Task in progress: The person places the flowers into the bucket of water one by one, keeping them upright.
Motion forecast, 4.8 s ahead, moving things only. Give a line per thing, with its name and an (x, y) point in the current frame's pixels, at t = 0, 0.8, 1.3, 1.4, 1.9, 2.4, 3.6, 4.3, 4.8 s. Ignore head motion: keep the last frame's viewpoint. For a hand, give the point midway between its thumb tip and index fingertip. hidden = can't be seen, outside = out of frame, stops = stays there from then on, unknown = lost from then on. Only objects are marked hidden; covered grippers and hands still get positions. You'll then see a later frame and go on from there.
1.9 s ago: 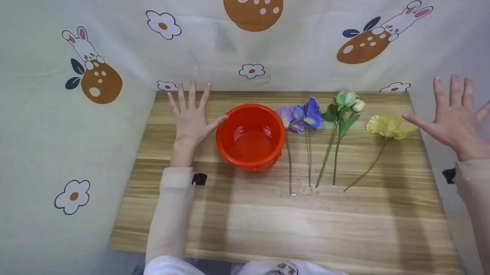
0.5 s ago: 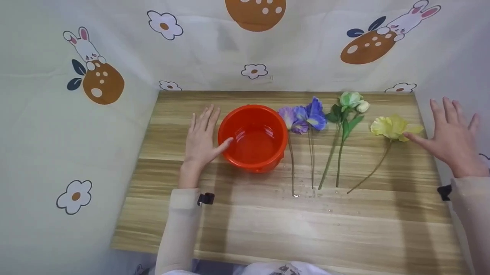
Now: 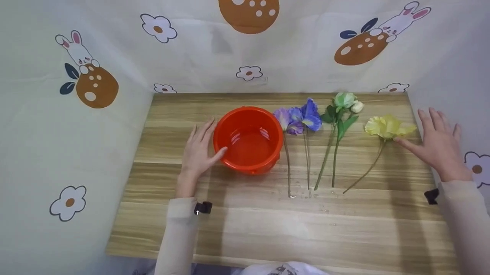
right hand: (405, 125) (405, 136) (399, 142) (398, 144) (392, 147) (385, 152) (377, 155) stops

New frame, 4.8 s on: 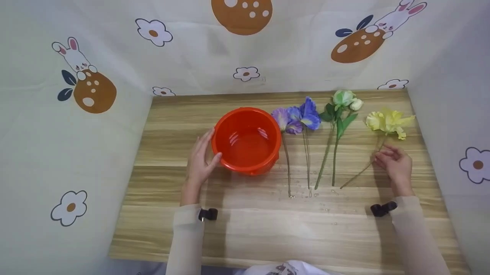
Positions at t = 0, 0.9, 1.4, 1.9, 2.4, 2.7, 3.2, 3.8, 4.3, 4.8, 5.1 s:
yellow flower: (387, 131) (393, 127) (395, 124) (396, 121) (398, 117) (398, 113) (396, 105) (393, 96) (382, 88) (369, 78) (360, 72)
right hand: (376, 151) (381, 148) (382, 146) (384, 144) (385, 140) (385, 136) (383, 130) (380, 122) (370, 115) (356, 106) (347, 100)

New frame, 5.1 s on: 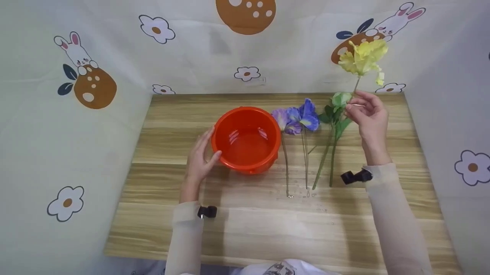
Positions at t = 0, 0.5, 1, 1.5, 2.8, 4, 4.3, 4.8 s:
yellow flower: (360, 73) (333, 63) (307, 59) (287, 63) (237, 100) stops
right hand: (347, 101) (322, 93) (298, 91) (279, 95) (236, 127) (234, 131) (240, 127) (267, 114)

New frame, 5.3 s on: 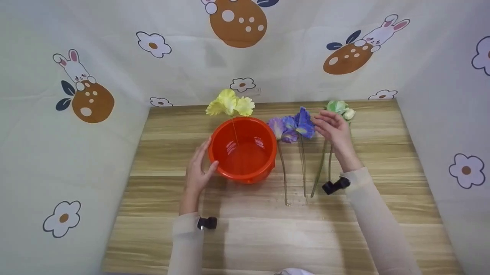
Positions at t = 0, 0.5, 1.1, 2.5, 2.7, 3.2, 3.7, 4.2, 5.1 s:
pale green rose: (326, 137) (326, 137) (327, 136) (334, 130) (335, 126) (328, 107) (309, 96) (288, 92) (261, 111)
right hand: (316, 119) (333, 133) (328, 140) (332, 133) (332, 130) (324, 113) (308, 99) (285, 99) (256, 122)

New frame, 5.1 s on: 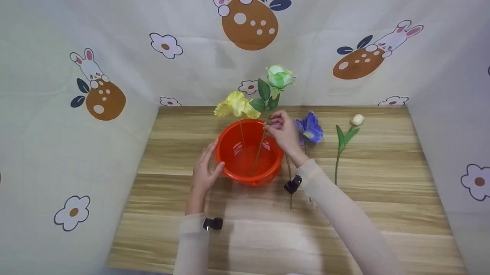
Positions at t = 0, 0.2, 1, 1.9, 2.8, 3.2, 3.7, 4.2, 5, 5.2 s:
pale green rose: (269, 113) (265, 116) (258, 117) stops
right hand: (264, 125) (261, 127) (256, 127) (256, 131) (275, 123) (302, 123) (330, 129) (343, 143) (337, 157) (335, 158)

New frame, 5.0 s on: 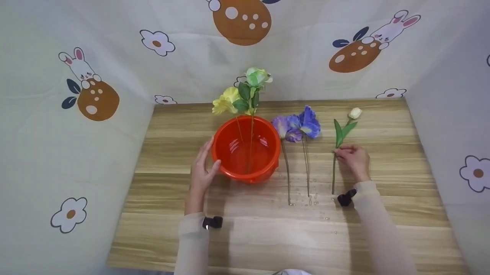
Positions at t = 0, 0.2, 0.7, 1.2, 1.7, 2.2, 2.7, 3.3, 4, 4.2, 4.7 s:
white tulip: (338, 145) (338, 145) (336, 145) (337, 145) (339, 141) (343, 136) (344, 129) (343, 122) (333, 113) (326, 110) (311, 102)
right hand: (335, 151) (333, 152) (332, 154) (334, 152) (336, 148) (339, 143) (339, 137) (339, 131) (330, 123) (323, 121) (308, 114)

